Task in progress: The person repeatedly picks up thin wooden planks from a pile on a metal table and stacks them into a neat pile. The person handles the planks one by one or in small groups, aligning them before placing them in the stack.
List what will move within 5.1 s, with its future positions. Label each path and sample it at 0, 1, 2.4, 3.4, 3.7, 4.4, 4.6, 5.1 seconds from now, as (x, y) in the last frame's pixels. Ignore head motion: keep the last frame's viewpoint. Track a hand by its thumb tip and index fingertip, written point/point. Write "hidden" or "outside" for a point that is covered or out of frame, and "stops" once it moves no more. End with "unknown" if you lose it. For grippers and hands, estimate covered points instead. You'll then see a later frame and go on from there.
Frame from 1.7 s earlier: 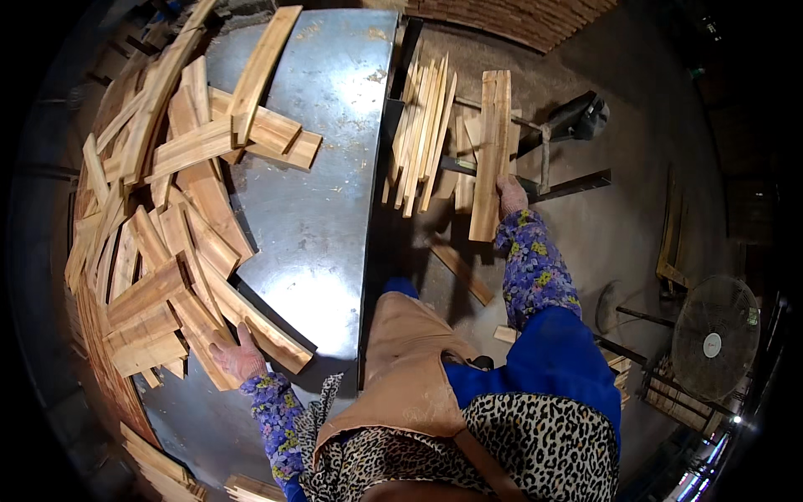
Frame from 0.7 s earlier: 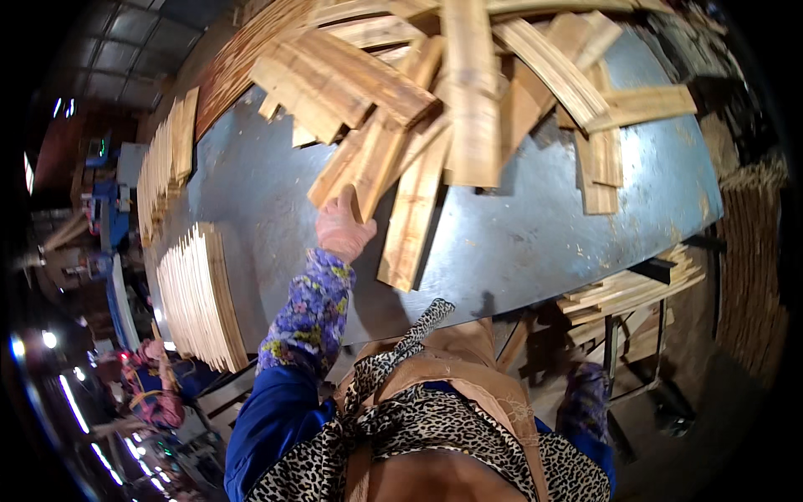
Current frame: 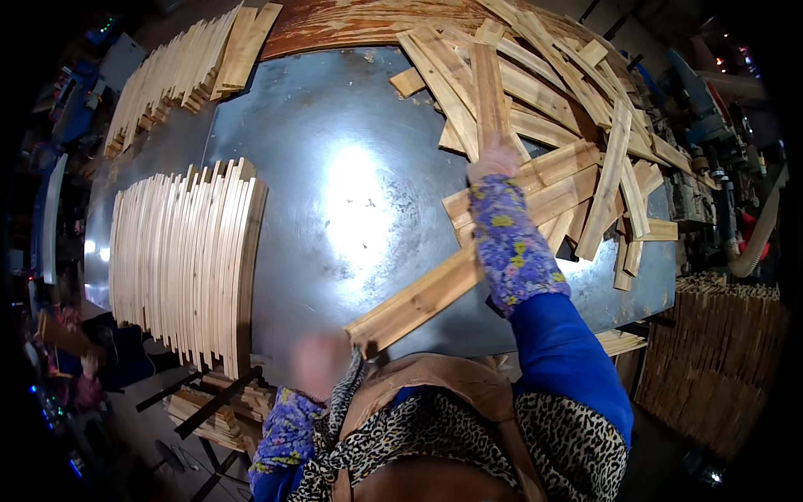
brown wooden plank: (424, 296) (369, 166) (172, 275) (139, 325) stops
small bunch of wooden planks: (491, 103) (424, 160) (311, 234) hidden hidden hidden hidden hidden
large bundle of aligned planks: (223, 266) (223, 266) (223, 266) (220, 288) (253, 284) (216, 239) (164, 153) (221, 290)
left hand: (337, 348)/(338, 335) (366, 218)/(389, 212) (215, 271)/(212, 261) (193, 353)/(185, 358) (232, 355)/(235, 354) (179, 268)/(164, 242) (136, 238)/(107, 210) (200, 323)/(191, 303)
right hand: (469, 163)/(500, 133) (442, 218)/(437, 200) (293, 306)/(314, 287) (255, 305)/(278, 270) (284, 256)/(307, 239) (258, 193)/(275, 169) (236, 150)/(258, 114) (293, 311)/(293, 281)

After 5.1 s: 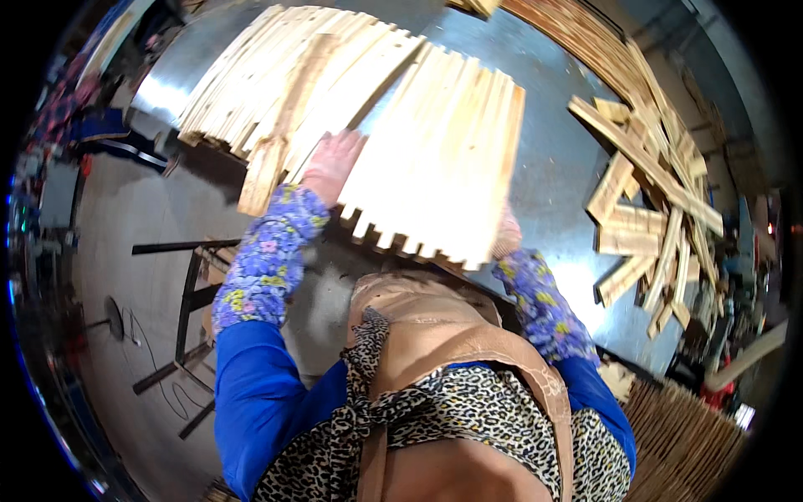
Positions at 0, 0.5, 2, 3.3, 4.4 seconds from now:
brown wooden plank: (287, 122) (301, 90) (465, 132) hidden hidden
large bundle of aligned planks: (439, 153) (413, 147) (497, 140) stops
wide wooden plank: hidden hidden (572, 128) (531, 152) (503, 140)
small bunch of pale planks: hidden hidden (644, 143) (589, 209) (574, 196)
left hand: (356, 171)/(362, 144) (288, 149)/(265, 128) (595, 173)/(582, 170) (520, 190)/(531, 194) (535, 250)/(515, 214)
right hand: (475, 218)/(485, 193) (449, 199)/(454, 185) (615, 192)/(629, 173) (567, 230)/(552, 211) (544, 219)/(525, 209)

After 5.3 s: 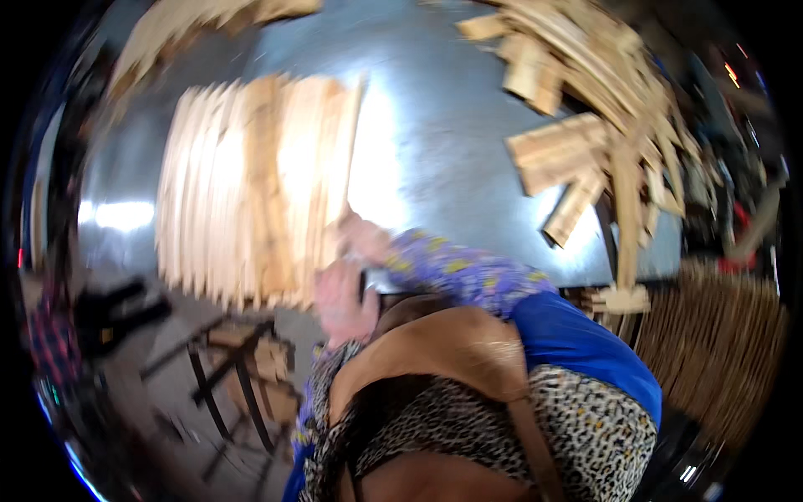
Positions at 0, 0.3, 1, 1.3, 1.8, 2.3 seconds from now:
small bunch of pale planks: (339, 176) (343, 158) (373, 150) stops
narrow wooden plank: (625, 213) (625, 213) (634, 278) (642, 302) hidden hidden
light wooden plank: hidden (624, 171) (624, 171) (624, 171) (592, 125) (329, 167)
long wooden plank: hidden (643, 137) (643, 137) (643, 137) (632, 111) (559, 42)
left hand: (368, 281)/(356, 257) (341, 263)/(326, 240) (552, 182)/(553, 162) (579, 196)/(580, 180) (582, 188)/(564, 180) (322, 234)/(291, 218)
right hand: (341, 215)/(358, 202) (393, 204)/(395, 177) (625, 275)/(632, 284) (652, 291)/(653, 290) (648, 110)/(646, 105) (608, 101)/(612, 79)

